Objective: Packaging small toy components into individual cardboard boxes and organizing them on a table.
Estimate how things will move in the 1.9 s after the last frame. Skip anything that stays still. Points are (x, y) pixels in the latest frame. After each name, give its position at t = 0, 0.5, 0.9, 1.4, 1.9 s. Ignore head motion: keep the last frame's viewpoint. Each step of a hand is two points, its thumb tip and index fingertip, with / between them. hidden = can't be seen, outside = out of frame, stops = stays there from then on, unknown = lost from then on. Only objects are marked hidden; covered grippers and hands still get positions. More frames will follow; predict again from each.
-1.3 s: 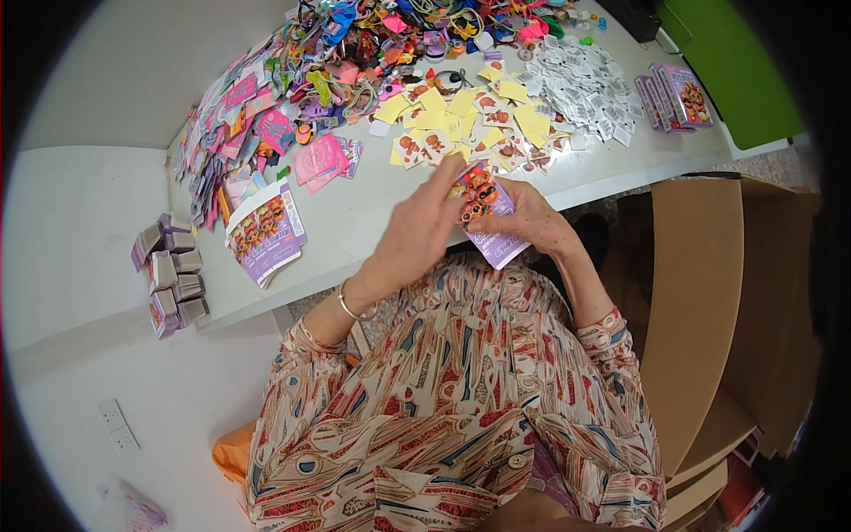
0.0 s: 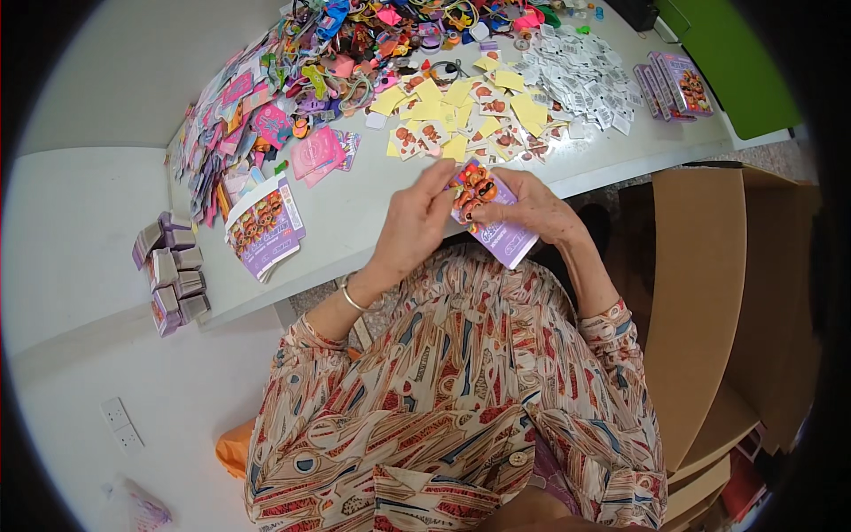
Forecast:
small purple printed cardboard box: (493, 214) (519, 167) (584, 159) (511, 169) (481, 174)
left hand: (451, 196)/(451, 169) (475, 169)/(487, 162) (449, 109)/(449, 103) (333, 140)/(323, 131) (317, 162)/(300, 141)
right hand: (474, 212)/(469, 194) (483, 210)/(508, 139) (563, 184)/(598, 143) (517, 200)/(538, 140) (496, 208)/(510, 142)

